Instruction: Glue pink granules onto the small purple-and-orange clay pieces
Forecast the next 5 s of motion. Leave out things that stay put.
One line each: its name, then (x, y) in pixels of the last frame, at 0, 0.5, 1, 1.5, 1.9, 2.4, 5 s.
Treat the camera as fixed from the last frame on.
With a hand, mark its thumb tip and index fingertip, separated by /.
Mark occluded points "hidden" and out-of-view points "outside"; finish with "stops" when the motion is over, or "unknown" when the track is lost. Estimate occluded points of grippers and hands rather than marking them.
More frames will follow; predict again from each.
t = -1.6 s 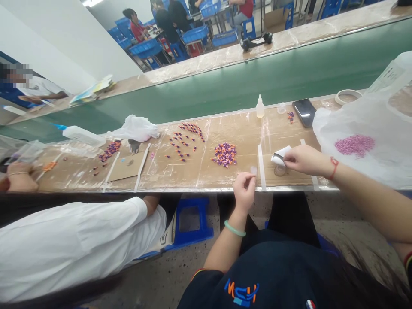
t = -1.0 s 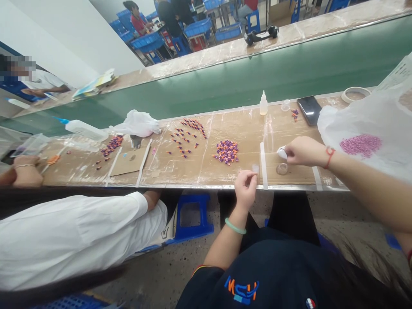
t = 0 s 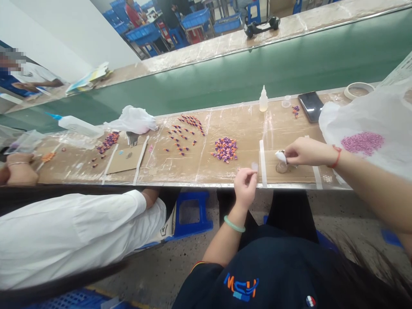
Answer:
white and gray wiping scrap: (281, 156) (276, 155) (277, 156) (280, 149) (281, 147) (291, 133) (331, 97)
large glue bottle with blue nozzle: (400, 72) (400, 72) (400, 72) (400, 72) (400, 72) (400, 72) (317, 190)
right hand: (288, 160)/(296, 163) (283, 161)/(288, 168) (282, 158)/(288, 160) (281, 159)/(288, 161) (281, 157)/(292, 158) (295, 131)/(297, 135) (313, 202)/(314, 184)

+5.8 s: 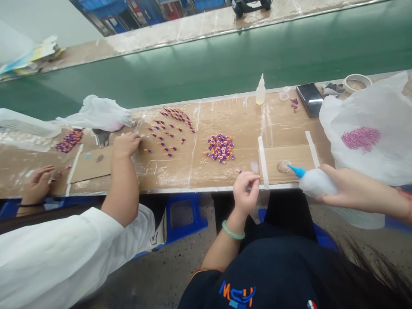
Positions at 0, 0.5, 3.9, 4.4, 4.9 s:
large glue bottle with blue nozzle: (318, 183) (320, 182) hidden hidden (411, 58)
left hand: (257, 180)/(261, 180) (256, 180)/(261, 180) (216, 164)/(221, 163) (220, 166)/(220, 170) (220, 172)/(220, 173)

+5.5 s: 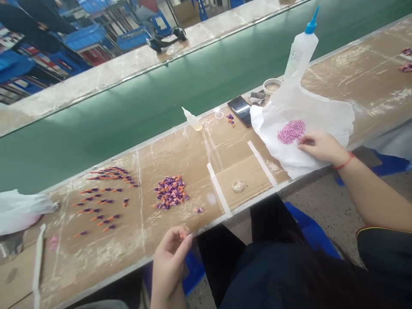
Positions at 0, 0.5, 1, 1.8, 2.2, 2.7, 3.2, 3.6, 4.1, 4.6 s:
purple-and-orange clay piece: (191, 234) (216, 237) (242, 212) (252, 194) (251, 200) (249, 200) (226, 214) (229, 212) (230, 208) (234, 208)
pink granule: hidden hidden (281, 161) (255, 188) (260, 201) (258, 202) (239, 181) (238, 181) (227, 208) (229, 209)
left hand: (192, 234)/(185, 238) (221, 233)/(216, 241) (247, 214)/(245, 220) (258, 193)/(258, 200) (262, 201)/(257, 207) (259, 203)/(254, 209) (232, 215)/(229, 215) (233, 215)/(230, 215) (227, 216)/(224, 213) (230, 219)/(229, 214)
right hand: (300, 146)/(300, 148) (303, 142)/(305, 144) (281, 161)/(284, 159) (259, 190)/(259, 191) (260, 198)/(265, 204) (259, 202)/(267, 206) (245, 183)/(250, 185) (243, 182)/(249, 184) (229, 203)/(240, 208) (234, 207)/(244, 215)

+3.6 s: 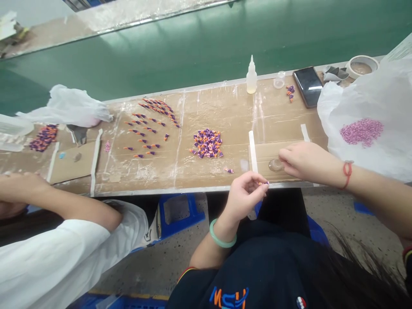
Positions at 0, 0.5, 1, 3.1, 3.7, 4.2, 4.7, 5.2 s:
purple-and-orange clay piece: (264, 183) (282, 178) (288, 179) (230, 171) stops
purple-and-orange clay piece: hidden hidden hidden (221, 152) (229, 151) (251, 170) (266, 180) (323, 173)
pink granule: (279, 159) (284, 176) (289, 178) hidden hidden hidden hidden hidden
pink granule: hidden hidden hidden hidden hidden (374, 146) (386, 146) (333, 170)
left hand: (271, 186)/(266, 186) (284, 184)/(278, 180) (291, 187)/(282, 182) (222, 154)/(223, 155) (232, 152)/(228, 151) (253, 168)/(242, 172) (271, 177)/(259, 182) (347, 171)/(332, 175)
right hand: (284, 162)/(291, 166) (291, 172)/(296, 182) (297, 178)/(306, 189) (373, 148)/(366, 144) (363, 149)/(364, 151) (373, 143)/(383, 145) (389, 149)/(388, 147) (337, 171)/(335, 175)

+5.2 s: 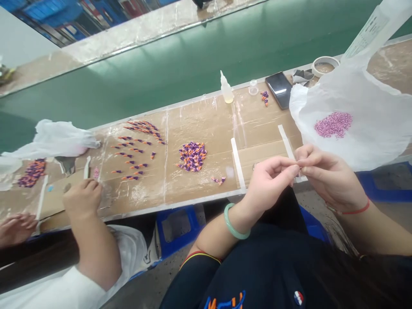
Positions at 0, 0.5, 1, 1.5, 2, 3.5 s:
purple-and-orange clay piece: (291, 171) (282, 173) (280, 173) (274, 172) (251, 186) (259, 179)
pink granule: (299, 167) (299, 166) (294, 172) (290, 173) (262, 160) (255, 178)
left hand: (307, 167)/(301, 171) (296, 169)/(293, 174) (291, 172)/(290, 179) (282, 169)/(278, 169) (257, 186)/(253, 188) (253, 186)/(251, 182)
right hand: (302, 168)/(302, 171) (301, 169)/(297, 162) (295, 173)/(298, 181) (291, 172)/(296, 181) (269, 165)/(278, 165) (263, 178)/(264, 189)

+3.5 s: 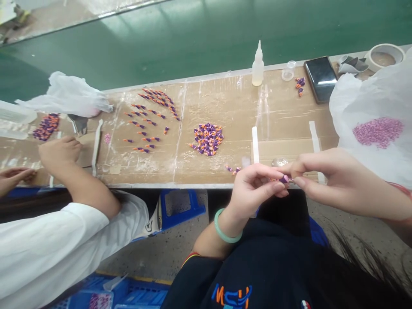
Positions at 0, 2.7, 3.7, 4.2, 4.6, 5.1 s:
purple-and-orange clay piece: (285, 179) (223, 170) stops
purple-and-orange clay piece: hidden (209, 157) (239, 183) (276, 181) (283, 187) (344, 195)
pink granule: hidden hidden hidden hidden (397, 142) (351, 166)
left hand: (287, 187)/(281, 180) (208, 160)/(207, 160) (240, 181)/(231, 179) (273, 186)/(267, 183) (285, 190)/(276, 188) (361, 184)/(344, 181)
right hand: (298, 179)/(296, 192) outside/(411, 153) (372, 148)/(373, 151) (388, 149)/(406, 152) (398, 143)/(403, 140) (361, 173)/(362, 175)

